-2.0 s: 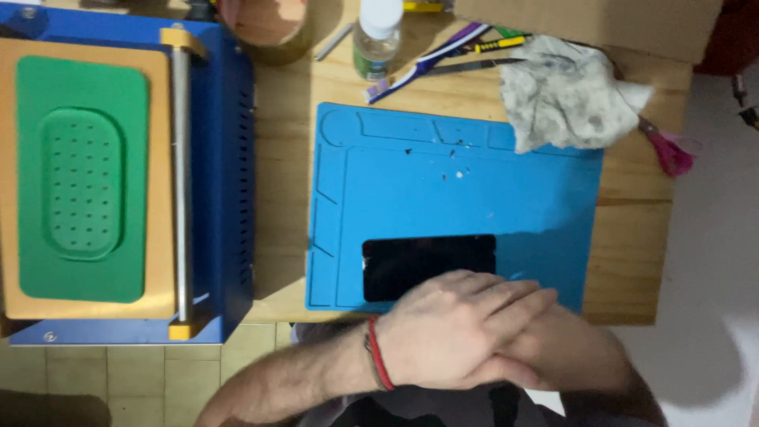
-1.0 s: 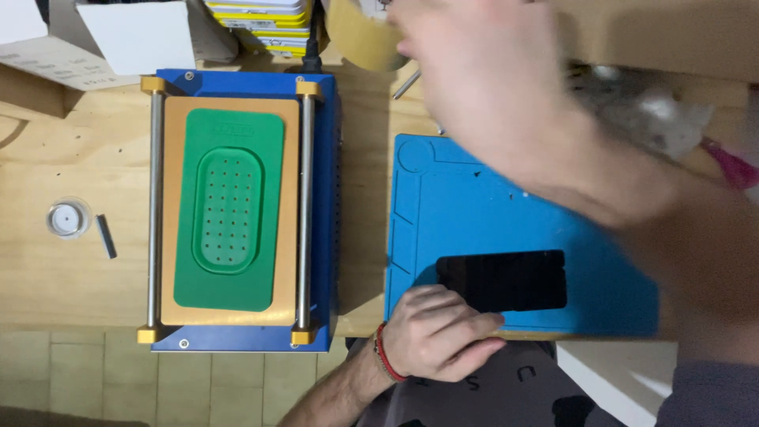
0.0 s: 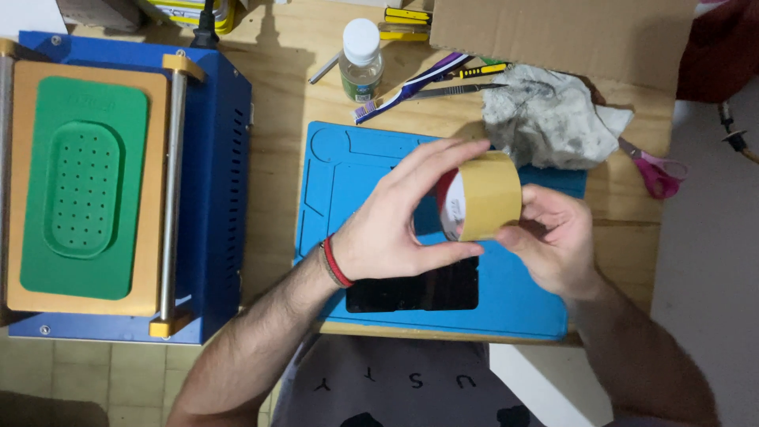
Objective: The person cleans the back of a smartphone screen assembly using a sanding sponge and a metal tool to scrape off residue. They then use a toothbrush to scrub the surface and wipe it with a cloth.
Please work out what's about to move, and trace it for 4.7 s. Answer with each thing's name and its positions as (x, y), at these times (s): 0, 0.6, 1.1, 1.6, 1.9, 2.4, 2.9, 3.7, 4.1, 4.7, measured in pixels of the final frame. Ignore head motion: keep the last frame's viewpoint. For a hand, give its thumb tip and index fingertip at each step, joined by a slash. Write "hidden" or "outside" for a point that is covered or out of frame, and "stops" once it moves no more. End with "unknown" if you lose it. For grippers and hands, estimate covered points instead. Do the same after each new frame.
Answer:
roll of tan packing tape: (482, 197) (477, 191) (473, 189) (448, 205) (449, 207) (447, 207) (450, 214) (454, 219) (458, 221) (452, 223)
left hand: (483, 253)/(483, 148) (470, 229)/(457, 156) (474, 264)/(474, 173) (448, 197)/(420, 207) (457, 203)/(426, 212) (450, 199)/(440, 200) (450, 202)/(440, 201) (452, 202)/(427, 213) (447, 199)/(435, 210) (449, 204)/(433, 209)
right hand: (500, 236)/(494, 214) (480, 254)/(482, 205) (482, 236)/(486, 235) (480, 240)/(482, 184) (461, 251)/(471, 194) (461, 247)/(469, 195) (485, 232)/(471, 198) (487, 226)/(478, 207) (482, 224)/(480, 224) (496, 239)/(476, 209)

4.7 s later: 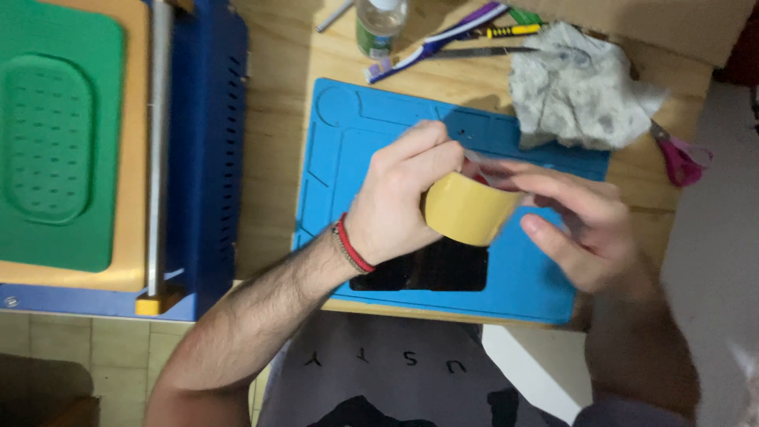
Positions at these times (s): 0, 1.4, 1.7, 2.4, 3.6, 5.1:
roll of tan packing tape: (473, 199) outside outside outside hidden hidden
smartphone screen assembly: (421, 266) (431, 259) (433, 259) (417, 212) (481, 201) (455, 189)
metal scalpel: (482, 51) (482, 51) (482, 51) hidden (635, 185) (613, 201)
left hand: (482, 179)/(462, 183) (437, 279)/(450, 224) (434, 288)/(432, 223) (434, 206)/(473, 165) (499, 184)/(468, 169) (469, 149)/(433, 148)

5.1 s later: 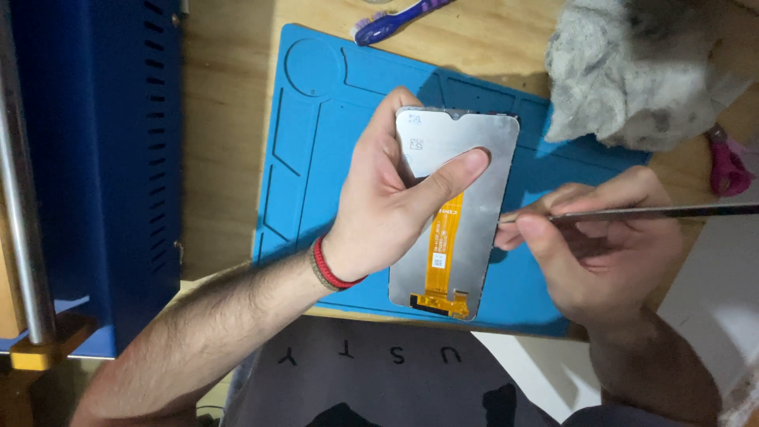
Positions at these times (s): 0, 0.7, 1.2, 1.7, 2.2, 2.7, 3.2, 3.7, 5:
smartphone screen assembly: (452, 213) (480, 237) (470, 246) (462, 253) (459, 247) (461, 250) (457, 246) (463, 251) (456, 232)
metal scalpel: (634, 213) (659, 189) (665, 195) (651, 196) (645, 196) (651, 190) (645, 191) (651, 187) (622, 170)
left hand: (478, 159)/(428, 149) (510, 199)/(447, 193) (511, 189)/(480, 184) (503, 180)/(475, 180) (499, 176)/(473, 176) (505, 181)/(478, 179) (501, 178)/(473, 177) (502, 179)/(475, 180) (500, 171)/(469, 168)
right hand: (525, 217)/(567, 212) (579, 181)/(620, 180) (592, 180)/(629, 182) (567, 182)/(616, 183) (553, 195)/(598, 189) (576, 184)/(623, 176) (559, 187)/(603, 185) (579, 182)/(622, 175) (514, 236)/(547, 209)

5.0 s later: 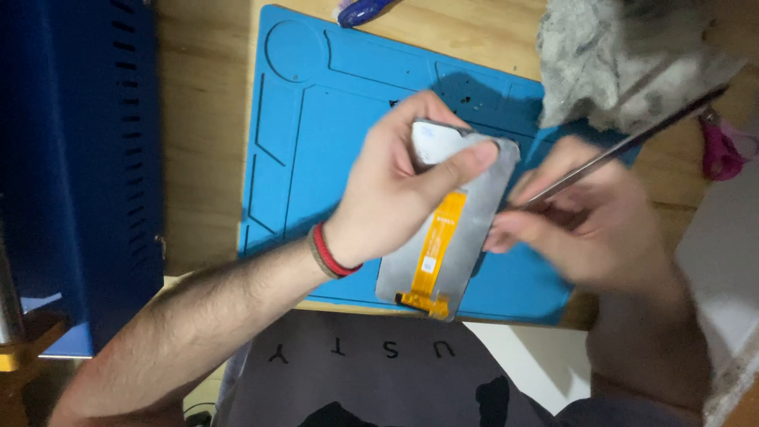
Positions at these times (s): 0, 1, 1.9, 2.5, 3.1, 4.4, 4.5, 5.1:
smartphone screen assembly: (447, 218) (451, 222) (441, 197) (457, 214) (453, 214) (400, 169) (426, 197) (465, 229)
metal scalpel: (617, 151) (640, 174) (627, 151) (642, 163) (641, 164) (622, 176) (621, 182) (620, 240)
left hand: (491, 154)/(460, 152) (491, 150)/(460, 149) (471, 137)/(440, 133) (491, 159)/(455, 160) (491, 155)/(452, 158) (409, 89)/(371, 83) (452, 136)/(415, 122) (511, 192)/(472, 181)
right hand: (507, 222)/(540, 193) (559, 155)/(600, 158) (528, 176)/(547, 169) (560, 156)/(591, 154) (573, 153)/(612, 149) (522, 209)/(519, 202) (552, 186)/(531, 171) (544, 199)/(540, 206)

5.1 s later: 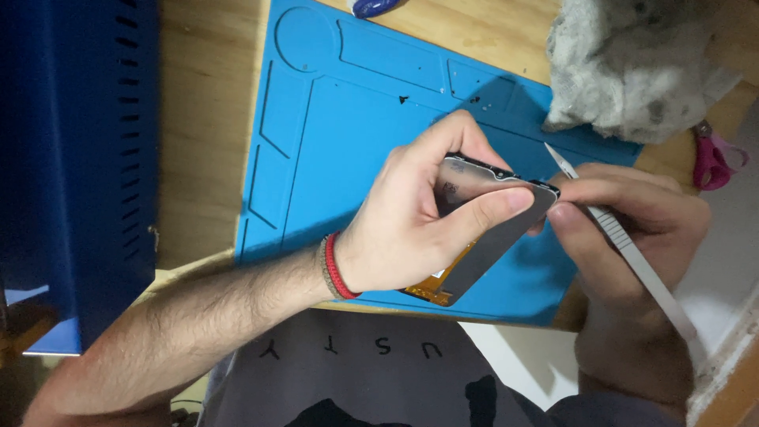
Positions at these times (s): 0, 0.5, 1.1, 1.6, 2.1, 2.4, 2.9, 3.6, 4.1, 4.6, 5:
smartphone screen assembly: (478, 230) (468, 227) (462, 256) (463, 260) (467, 263) (466, 264) (466, 262) (465, 258) (471, 247) (469, 248) (456, 250)
metal scalpel: (625, 247) (602, 236) (636, 225) (670, 214) (672, 229) (672, 227) (670, 227) (665, 226) (672, 231) (669, 227) (657, 191)
left hand: (527, 195)/(486, 183) (521, 186)/(482, 175) (514, 184)/(490, 170) (515, 188)/(499, 173) (518, 194)/(498, 182) (517, 193)/(499, 181) (515, 190)/(498, 176) (517, 190)/(496, 172) (526, 193)/(492, 179) (524, 198)/(491, 183) (520, 198)/(488, 186)
right hand: (551, 204)/(546, 210) (557, 182)/(556, 194) (687, 209)/(660, 158) (595, 185)/(634, 196) (588, 199)/(629, 202) (594, 201)/(633, 203) (588, 194)/(629, 203) (590, 211)/(627, 211) (586, 193)/(617, 210) (583, 209)/(618, 209) (570, 203)/(601, 195)

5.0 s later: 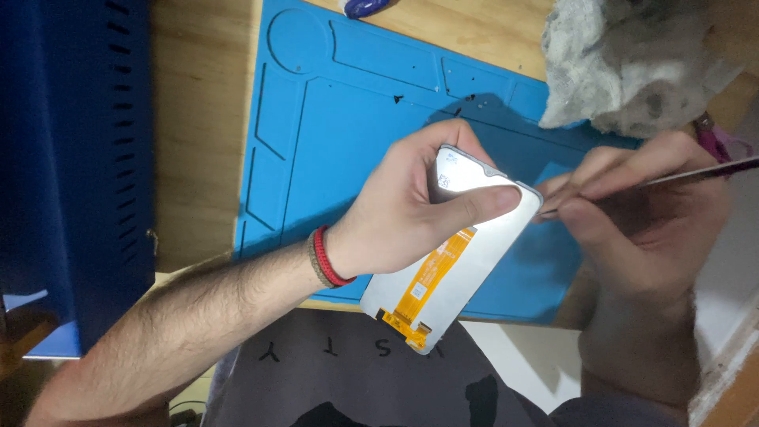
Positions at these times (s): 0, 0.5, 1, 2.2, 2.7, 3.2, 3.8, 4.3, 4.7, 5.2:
smartphone screen assembly: (451, 248) (436, 249) (439, 247) (438, 242) (443, 235) (443, 236) (443, 237) (440, 239) (437, 228) (437, 219)
metal scalpel: (652, 185) (641, 158) (642, 155) (637, 152) (607, 177) (642, 145) (638, 149) (630, 156) (581, 195) (562, 223)
left hand: (514, 195)/(481, 183) (505, 188)/(474, 179) (503, 183)/(470, 172) (505, 182)/(473, 172) (503, 167)/(469, 158) (506, 173)/(472, 164) (505, 173)/(474, 161) (503, 174)/(473, 165) (492, 152)/(464, 141) (489, 138)/(458, 134)
right hand: (565, 198)/(597, 190) (536, 203)/(564, 187) (530, 209)/(555, 196) (532, 198)/(557, 187) (509, 233)/(526, 229) (567, 167)/(591, 151) (568, 163)/(592, 155) (542, 178)/(576, 173) (483, 252)/(511, 238) (468, 275)/(490, 266)

